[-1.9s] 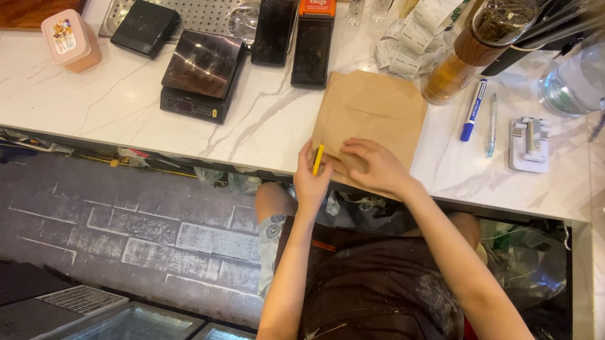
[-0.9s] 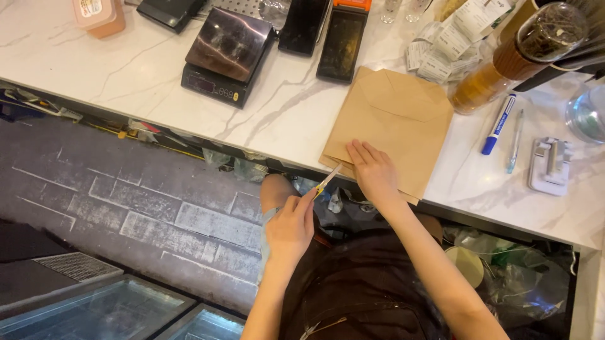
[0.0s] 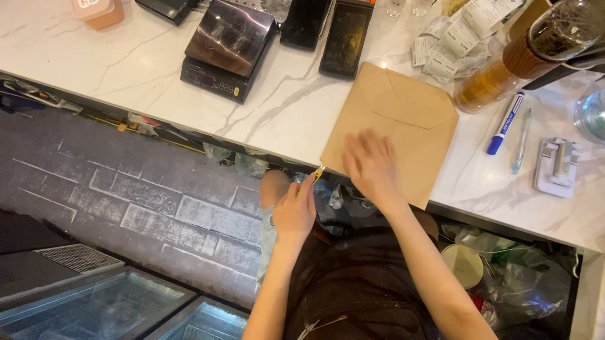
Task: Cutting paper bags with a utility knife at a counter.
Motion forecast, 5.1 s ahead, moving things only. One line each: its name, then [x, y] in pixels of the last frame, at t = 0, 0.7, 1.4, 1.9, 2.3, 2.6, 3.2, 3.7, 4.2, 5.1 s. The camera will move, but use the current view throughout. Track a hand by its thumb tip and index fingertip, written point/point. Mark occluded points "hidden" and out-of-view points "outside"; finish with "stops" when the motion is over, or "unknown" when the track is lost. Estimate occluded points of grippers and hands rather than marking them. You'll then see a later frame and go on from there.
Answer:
yellow utility knife: [317, 175] [319, 162] [326, 142] [327, 135] [327, 137] [325, 139] [339, 179] [345, 148] [341, 197] [319, 172]
brown paper bag: [392, 134] [393, 132] [394, 131] [393, 130] [393, 132] [394, 131] [444, 122] [401, 139] [398, 134] [398, 132]
left hand: [311, 187]/[312, 174] [310, 176]/[312, 163] [317, 156]/[318, 144] [317, 152]/[318, 139] [317, 150]/[319, 139] [313, 152]/[314, 143] [363, 194]/[334, 163] [357, 166]/[344, 141] [328, 207]/[332, 191] [313, 185]/[313, 170]
right hand: [346, 160]/[346, 143] [344, 151]/[350, 124] [344, 150]/[358, 122] [341, 152]/[358, 121] [340, 183]/[351, 131] [349, 176]/[351, 140] [455, 134]/[463, 127] [432, 184]/[488, 185] [380, 168]/[374, 148] [367, 174]/[362, 144]

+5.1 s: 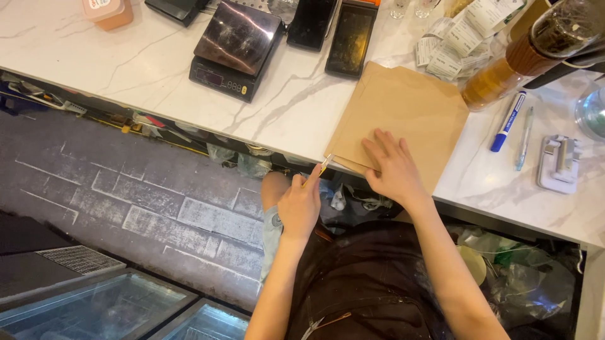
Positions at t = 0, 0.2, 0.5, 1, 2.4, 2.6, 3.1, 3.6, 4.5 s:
yellow utility knife: [323, 166] [323, 167] [322, 164] [322, 157] [337, 129] [337, 129] [336, 129] [329, 176] [347, 103]
brown paper bag: [401, 128] [400, 128] [400, 127] [402, 126] [401, 129] [401, 129] [399, 130] [412, 107] [417, 136]
left hand: [317, 180]/[318, 165] [317, 179]/[318, 165] [316, 176]/[318, 161] [315, 172]/[317, 157] [329, 141]/[330, 127] [329, 142]/[331, 127] [325, 147]/[326, 132] [352, 185]/[327, 162] [361, 118]/[356, 120]
right hand: [370, 169]/[365, 140] [356, 161]/[352, 132] [348, 162]/[350, 134] [348, 162]/[350, 132] [348, 162]/[357, 130] [347, 163]/[357, 130] [354, 162]/[357, 131] [423, 136]/[415, 135] [418, 173]/[419, 167]

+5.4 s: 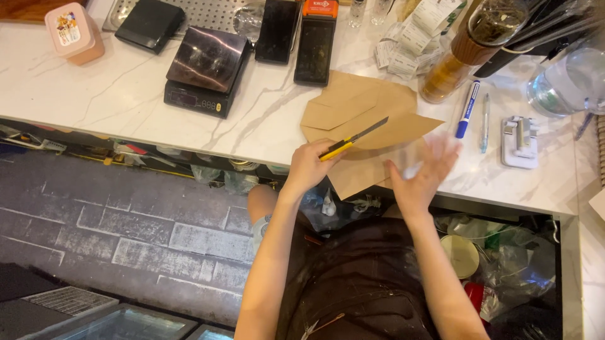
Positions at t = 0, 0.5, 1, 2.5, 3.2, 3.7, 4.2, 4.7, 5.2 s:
yellow utility knife: [348, 143] [282, 181] [328, 203] [350, 212] [358, 218] [363, 222] stops
brown paper bag: [371, 132] [426, 186] outside outside outside outside outside outside outside
left hand: [343, 153]/[340, 147] [302, 192]/[299, 168] [341, 216]/[347, 195] [360, 226]/[365, 210] [366, 230]/[372, 215] [371, 234]/[376, 219] stops
right hand: [391, 165]/[429, 138] [507, 188]/[502, 179] outside outside outside outside outside [601, 246]/outside outside

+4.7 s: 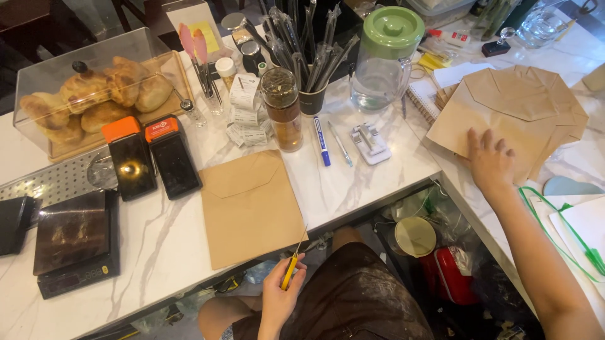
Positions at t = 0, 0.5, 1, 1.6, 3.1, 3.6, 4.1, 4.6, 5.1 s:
yellow utility knife: [292, 264] [292, 264] [288, 262] [213, 243] [215, 237] [218, 238] [212, 232] [224, 277] [214, 263]
brown paper bag: [493, 123] [512, 119] [511, 110] hidden hidden hidden hidden hidden hidden
brown paper bag: [251, 209] [251, 209] [251, 209] [249, 188] [246, 192] [246, 191] [245, 189] stops
left hand: [302, 271]/[300, 256] [303, 270]/[301, 256] [297, 269]/[294, 255] [223, 250]/[208, 243] [237, 232]/[218, 223] [239, 235]/[216, 227] [218, 244]/[209, 238] [223, 295]/[213, 282] [219, 281]/[210, 263]
right hand: [465, 158]/[473, 130] [501, 140]/[513, 111] [484, 113]/[490, 108] [268, 234]/[258, 213] [257, 240]/[251, 216] [256, 236]/[250, 217] [254, 222]/[234, 220] [260, 218]/[240, 215] [260, 232]/[247, 228]

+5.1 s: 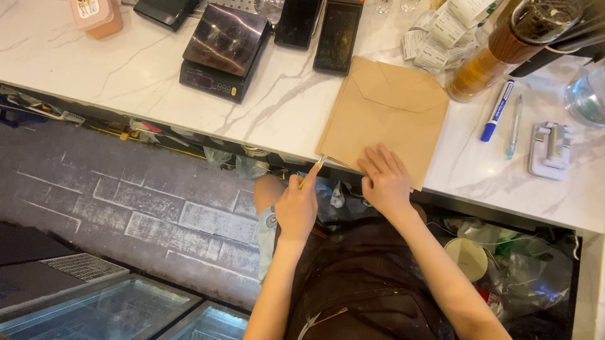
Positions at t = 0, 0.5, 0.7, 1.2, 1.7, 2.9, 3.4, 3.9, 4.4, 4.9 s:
yellow utility knife: [318, 167] [316, 166] [316, 162] [320, 145] [323, 134] [326, 124] [322, 128] [308, 140] [351, 166] [344, 193]
brown paper bag: [386, 121] [386, 120] [387, 119] [387, 118] [387, 118] [390, 117] [388, 120] [401, 102] [383, 117] [390, 117]
left hand: [310, 184]/[316, 165] [308, 182]/[311, 165] [309, 177]/[312, 161] [312, 162]/[314, 147] [315, 147]/[316, 135] [319, 137]/[321, 126] [315, 135]/[317, 126] [303, 157]/[295, 136] [356, 179]/[338, 158] [331, 205]/[332, 191]
right hand: [371, 173]/[362, 160] [351, 132]/[353, 109] [350, 133]/[352, 110] [349, 133]/[351, 110] [349, 132]/[350, 109] [331, 155]/[347, 119] [341, 144]/[343, 121] [399, 109]/[397, 104] [420, 138]/[472, 137] [390, 153]/[383, 135]

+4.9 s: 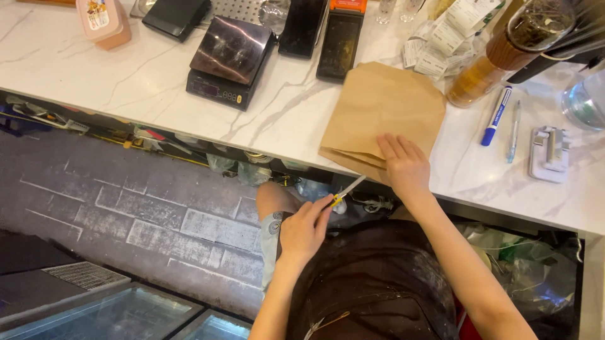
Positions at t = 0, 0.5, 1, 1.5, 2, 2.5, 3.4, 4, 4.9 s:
yellow utility knife: [341, 195] [330, 172] [312, 168] [313, 167] [318, 147] [320, 136] [321, 130] [309, 158] [382, 187]
brown paper bag: [386, 121] [384, 119] [384, 121] [384, 122] [386, 121] [382, 121] [383, 122] [386, 122] [436, 106]
left hand: [329, 208]/[329, 194] [325, 185]/[324, 172] [310, 179]/[306, 166] [309, 178]/[307, 166] [311, 160]/[309, 148] [313, 147]/[311, 135] [315, 139]/[313, 129] [305, 164]/[305, 153] [369, 202]/[367, 186]
right hand: [387, 156]/[379, 138] [386, 162]/[378, 143] [371, 177]/[360, 148] [346, 150]/[349, 124] [346, 151]/[349, 124] [336, 164]/[348, 124] [339, 164]/[348, 130] [337, 162]/[348, 127] [457, 133]/[455, 123]

